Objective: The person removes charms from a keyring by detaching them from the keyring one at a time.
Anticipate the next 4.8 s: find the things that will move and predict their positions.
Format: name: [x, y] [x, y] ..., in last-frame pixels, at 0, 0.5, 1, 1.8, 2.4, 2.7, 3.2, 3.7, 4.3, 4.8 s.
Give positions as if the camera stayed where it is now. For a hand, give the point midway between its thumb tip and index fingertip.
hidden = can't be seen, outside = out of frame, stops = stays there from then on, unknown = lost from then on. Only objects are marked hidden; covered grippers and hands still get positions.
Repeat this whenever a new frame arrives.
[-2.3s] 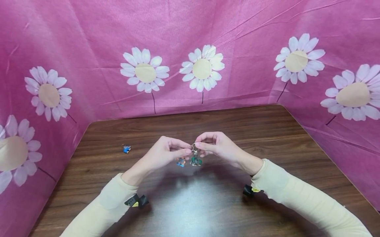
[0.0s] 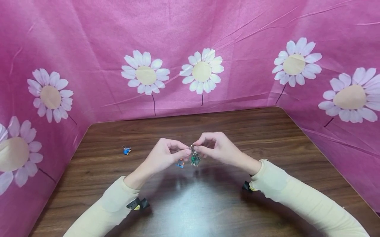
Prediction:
metal keyring with keys: [195, 153] [195, 155] [193, 151] [194, 153] [197, 162] [193, 156] [191, 151] stops
green and white charm: [195, 161] [193, 167] [193, 161] [192, 160] [195, 170] [193, 164] [189, 159] stops
left hand: [194, 154] [194, 155] [194, 153] [195, 156] [196, 163] [193, 156] [192, 149] stops

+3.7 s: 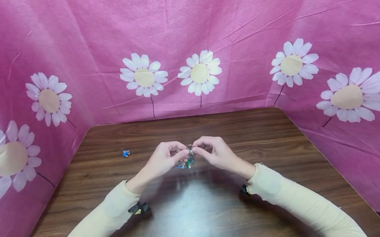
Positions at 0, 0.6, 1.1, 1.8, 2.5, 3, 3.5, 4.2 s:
metal keyring with keys: [191, 153] [190, 154] [189, 153] [191, 153] [191, 155] [193, 156] [193, 158] [195, 165]
right hand: [196, 152] [196, 150] [195, 152] [195, 148] [196, 155] [197, 152] [197, 154] [197, 163]

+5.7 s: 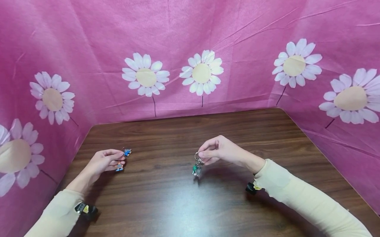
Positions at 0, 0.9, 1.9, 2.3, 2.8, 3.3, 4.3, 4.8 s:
metal keyring with keys: [198, 161] [197, 161] [195, 158] [191, 150] [191, 151] [192, 152] [193, 154] [195, 155]
orange and light blue charm: [119, 168] [113, 162] stops
green and white charm: [195, 170] [194, 170] [192, 167] [187, 161] [187, 164] stops
left hand: [126, 155] [111, 156] [134, 148] [186, 154] [194, 156] stops
right hand: [202, 157] [200, 157] [198, 154] [196, 145] [196, 146] [197, 147] [197, 149] [197, 151]

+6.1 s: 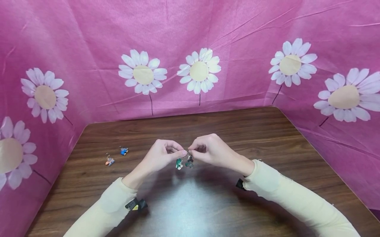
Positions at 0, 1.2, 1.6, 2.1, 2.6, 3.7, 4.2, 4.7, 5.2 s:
metal keyring with keys: [189, 159] [188, 151] [189, 150] [191, 154] [192, 160] [191, 158] [191, 164] [189, 160] [190, 156]
green and white charm: [179, 164] [186, 159] [187, 159] [188, 161] [185, 169] [185, 168] [184, 170] [185, 165] [184, 166]

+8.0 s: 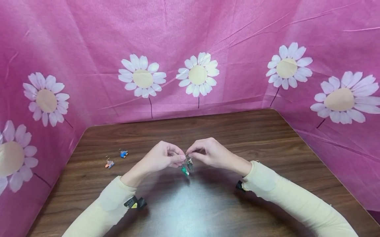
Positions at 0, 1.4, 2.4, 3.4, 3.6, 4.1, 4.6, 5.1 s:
metal keyring with keys: [189, 161] [189, 161] [188, 155] [189, 154] [189, 155] [191, 160] [196, 159] [197, 156]
green and white charm: [185, 170] [185, 169] [185, 165] [186, 164] [185, 165] [185, 167] [183, 167] [175, 164]
left hand: [188, 160] [190, 159] [189, 156] [189, 153] [188, 154] [189, 155] [185, 156] [176, 153]
right hand: [191, 156] [193, 156] [192, 152] [193, 150] [192, 151] [194, 157] [198, 158] [201, 154]

